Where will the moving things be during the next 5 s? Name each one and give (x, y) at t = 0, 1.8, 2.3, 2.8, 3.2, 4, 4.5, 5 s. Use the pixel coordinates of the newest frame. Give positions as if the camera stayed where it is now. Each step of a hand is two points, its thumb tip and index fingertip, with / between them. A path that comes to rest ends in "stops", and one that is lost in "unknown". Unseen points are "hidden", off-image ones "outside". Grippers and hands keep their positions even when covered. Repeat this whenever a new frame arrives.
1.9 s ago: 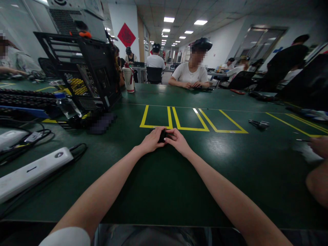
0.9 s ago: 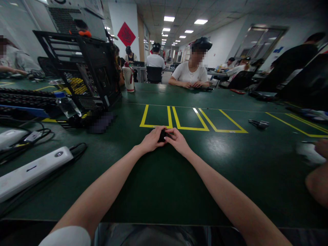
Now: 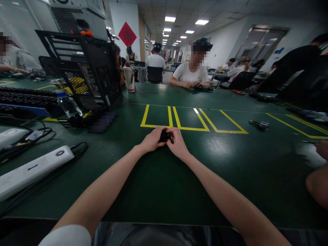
black computer mouse: (164, 136) hidden hidden hidden (155, 142) (167, 129) (165, 138) (166, 137)
right hand: (169, 140)/(167, 133) (230, 192)/(232, 175) (252, 186)/(252, 180) (247, 186)/(246, 181) (186, 155)/(182, 152) (171, 129)/(170, 127) (171, 141)/(171, 135) (170, 142)/(170, 135)

